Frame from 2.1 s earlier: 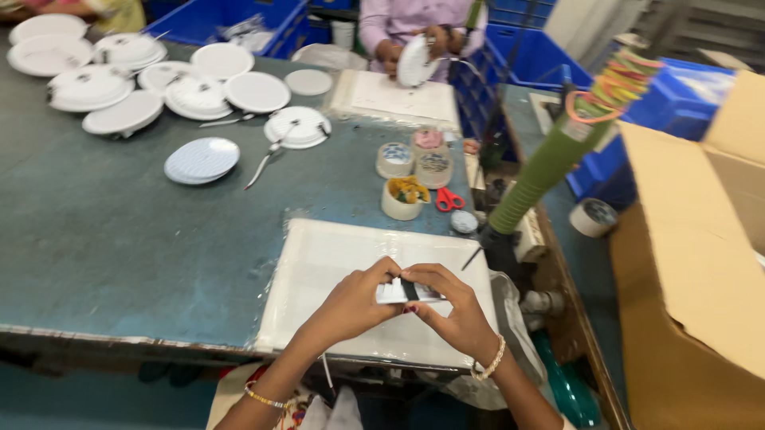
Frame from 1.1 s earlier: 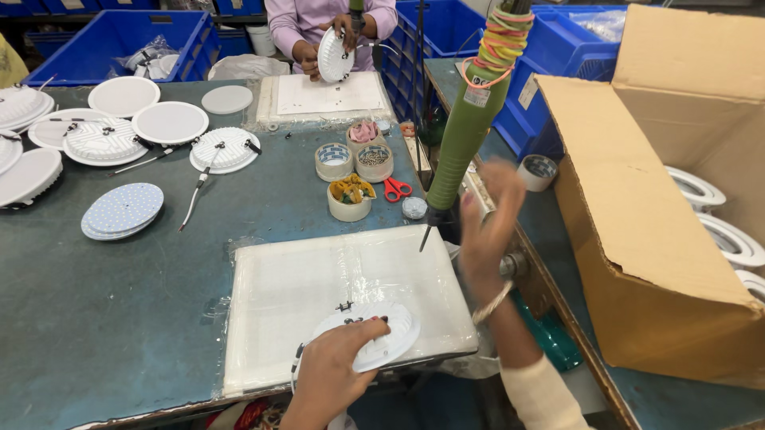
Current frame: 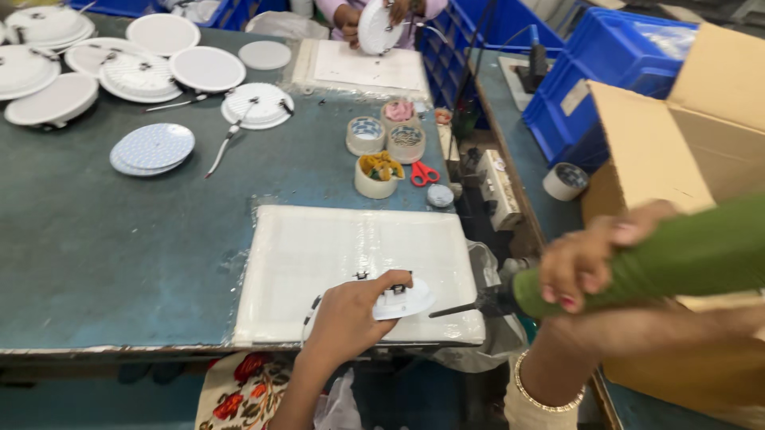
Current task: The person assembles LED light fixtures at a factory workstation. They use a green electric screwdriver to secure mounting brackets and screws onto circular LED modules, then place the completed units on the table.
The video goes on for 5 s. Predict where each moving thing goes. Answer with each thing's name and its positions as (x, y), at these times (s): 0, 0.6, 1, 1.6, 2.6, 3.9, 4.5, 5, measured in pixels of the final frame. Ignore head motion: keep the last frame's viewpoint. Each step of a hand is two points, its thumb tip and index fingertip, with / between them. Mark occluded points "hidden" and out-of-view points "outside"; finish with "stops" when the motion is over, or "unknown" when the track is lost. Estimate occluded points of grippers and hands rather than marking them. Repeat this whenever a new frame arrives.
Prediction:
green electric screwdriver: (669, 263) (571, 293) (568, 292) (571, 290) (591, 268) (506, 142) stops
round white LED fixture housing with cable: (392, 301) (391, 301) (390, 300) (390, 299) (386, 292) (377, 316) (374, 311) (338, 267)
left hand: (396, 314)/(407, 282) (408, 308)/(411, 279) (405, 309)/(407, 279) (404, 310)/(407, 278) (399, 303)/(400, 270) (378, 327)/(383, 303) (375, 325)/(377, 300) (309, 265)/(263, 237)
right hand: (763, 313)/(618, 249) (603, 288)/(594, 253) (604, 290)/(594, 256) (609, 285)/(594, 257) (567, 265)/(560, 235) (424, 241)/(420, 242) (427, 245)/(426, 242) (394, 293)/(395, 265)

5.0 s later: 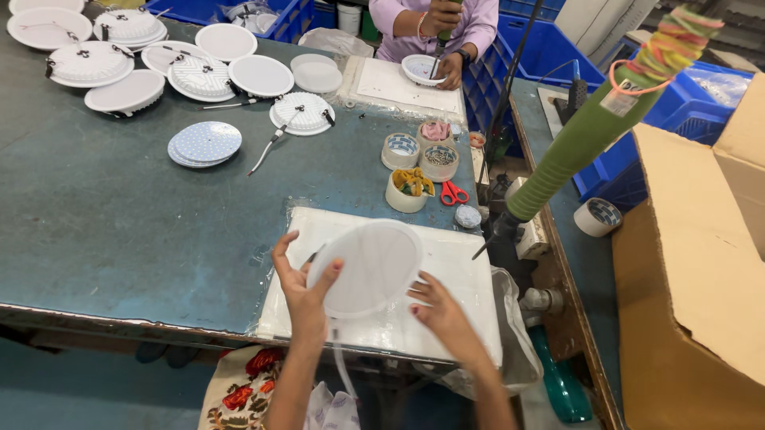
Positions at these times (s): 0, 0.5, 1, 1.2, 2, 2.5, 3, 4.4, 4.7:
green electric screwdriver: (574, 149) (574, 149) (574, 149) (574, 149) (602, 279) (578, 308) (571, 302) (563, 174) (529, 167)
round white LED fixture housing with cable: (365, 270) (388, 294) (396, 324) (394, 319) (397, 306) (398, 305) (398, 304) (390, 314) (384, 309)
left hand: (340, 264)/(298, 234) (382, 310)/(381, 264) (383, 332)/(397, 303) (379, 338)/(401, 312) (401, 315)/(406, 290) (402, 316)/(405, 287) (404, 314)/(405, 287) (391, 328)/(402, 303) (390, 322)/(400, 283)
right hand: (416, 301)/(418, 273) (402, 311)/(401, 276) (407, 297)/(412, 314) (427, 281)/(421, 296) (599, 263)/(604, 246) (606, 297)/(594, 278) (618, 293)/(603, 271) (535, 169)/(548, 162) (470, 226)/(469, 210)

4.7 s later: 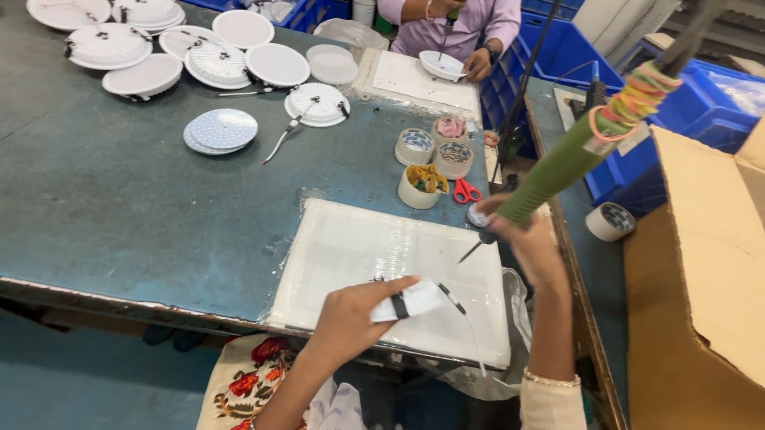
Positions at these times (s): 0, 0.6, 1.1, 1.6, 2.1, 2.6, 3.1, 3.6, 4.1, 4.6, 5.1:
green electric screwdriver: (562, 165) (579, 176) stops
round white LED fixture housing with cable: (400, 302) (372, 267) (346, 269) (365, 270) (367, 270) (374, 263) (373, 268) (383, 265) (380, 258) (387, 253) (368, 259)
round white diffuser cover: hidden (382, 272) (351, 269) (372, 270) (372, 270) (378, 265) (375, 269) (389, 268) (387, 259) (394, 252) (388, 270)
left hand: (405, 315)/(418, 277) (381, 265)/(368, 235) (329, 239)/(329, 238) (359, 254)/(347, 246) (364, 256)/(351, 245) (364, 252)/(352, 242) (360, 237)/(352, 236) (374, 247)/(361, 241) (372, 244)/(358, 237) (391, 256)/(371, 244) (350, 239)/(344, 241)
right hand: (487, 223)/(486, 207) (457, 251)/(454, 251) (413, 279)/(412, 267) (388, 267)/(391, 232) (389, 270)/(391, 241) (405, 255)/(403, 238) (405, 257)/(403, 232) (415, 245)/(412, 233) (407, 249)/(406, 226) (412, 245)/(413, 234) (417, 262)/(421, 235)

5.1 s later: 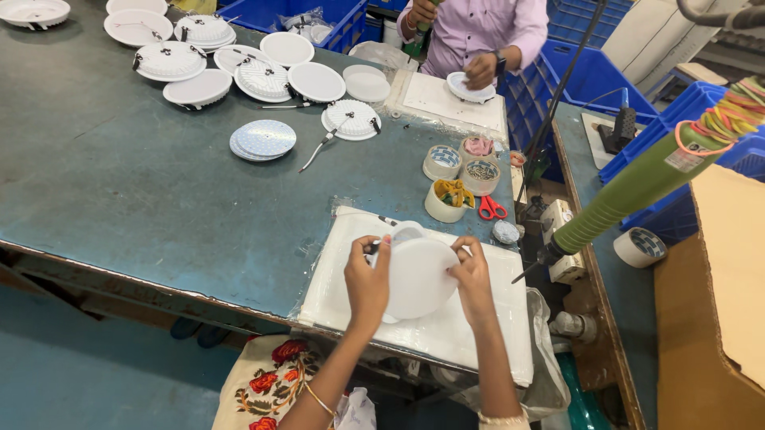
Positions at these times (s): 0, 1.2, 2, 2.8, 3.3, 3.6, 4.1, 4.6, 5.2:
green electric screwdriver: (628, 191) (630, 191) (513, 188) (490, 198) (500, 197) (518, 220) (515, 251) (507, 261) (509, 271)
round white LED fixture housing with cable: (400, 265) (388, 267) (422, 298) stops
round white diffuser cover: (421, 277) (237, 226) stops
left hand: (386, 244)/(379, 246) (257, 222)/(225, 206) (393, 270)/(380, 278) stops
right hand: (449, 271)/(455, 245) (695, 206)/(622, 194) (566, 210)/(505, 200) (473, 207)/(481, 212) (483, 206)/(492, 205) (506, 225)/(517, 226) (503, 257)/(515, 253) (499, 265)/(515, 261) (499, 267)/(520, 265)

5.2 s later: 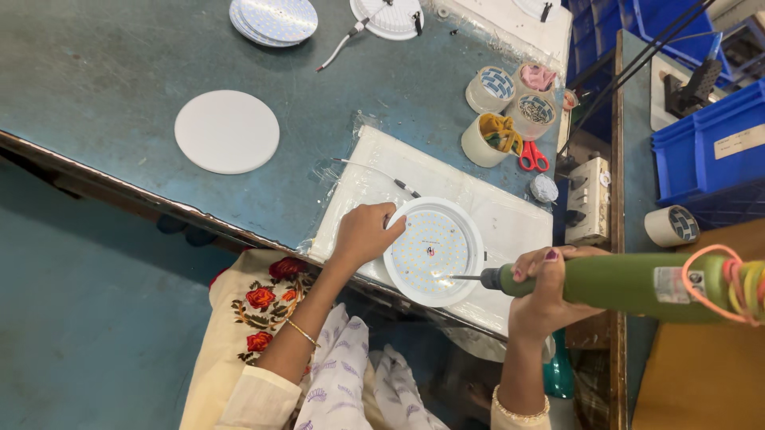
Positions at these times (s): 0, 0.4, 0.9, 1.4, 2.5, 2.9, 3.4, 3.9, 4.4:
green electric screwdriver: (610, 283) (570, 289) (519, 269) (494, 296) (483, 181) (480, 179) (477, 175) (540, 183) (760, 201)
left hand: (405, 220)/(388, 227) (407, 219)/(391, 226) (408, 217)/(389, 230) (405, 216)/(388, 230) (403, 211)/(391, 228) (402, 211)/(391, 230) (401, 212)/(391, 228) (400, 211)/(391, 226) (408, 234)/(410, 226)
right hand: (549, 249)/(575, 252) (527, 248)/(546, 247) (502, 239)/(520, 237) (484, 252)/(501, 259) (493, 171)/(499, 177) (496, 175)/(503, 180) (484, 176)/(491, 182) (492, 163)/(500, 169) (631, 157)/(649, 158)

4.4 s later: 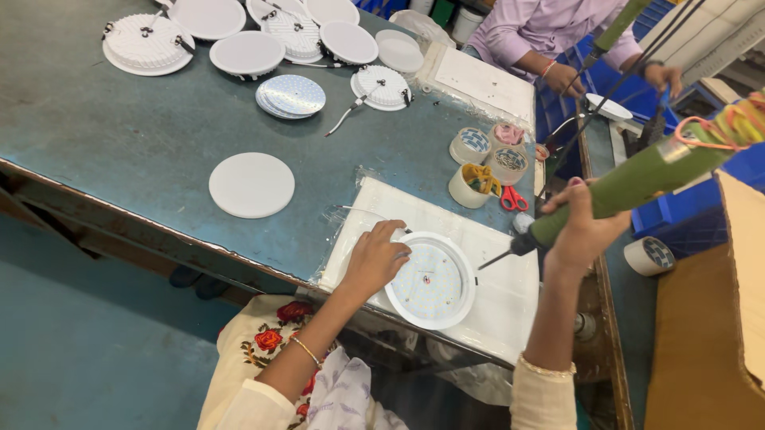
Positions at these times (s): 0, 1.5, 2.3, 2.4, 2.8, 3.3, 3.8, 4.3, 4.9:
green electric screwdriver: (622, 189) (684, 195) stops
left hand: (407, 262)/(408, 254) (402, 232)/(406, 238) (400, 244)/(388, 243) (401, 243)/(388, 244) (400, 246)/(388, 230) (398, 254)/(387, 244) (406, 304)/(403, 301) (396, 303)/(400, 298) (394, 305)/(401, 298)
right hand: (576, 181)/(590, 181) (438, 268)/(444, 262) (439, 264)/(445, 257) (440, 263)/(443, 259) (447, 262)/(443, 255) (447, 265)/(444, 259) stops

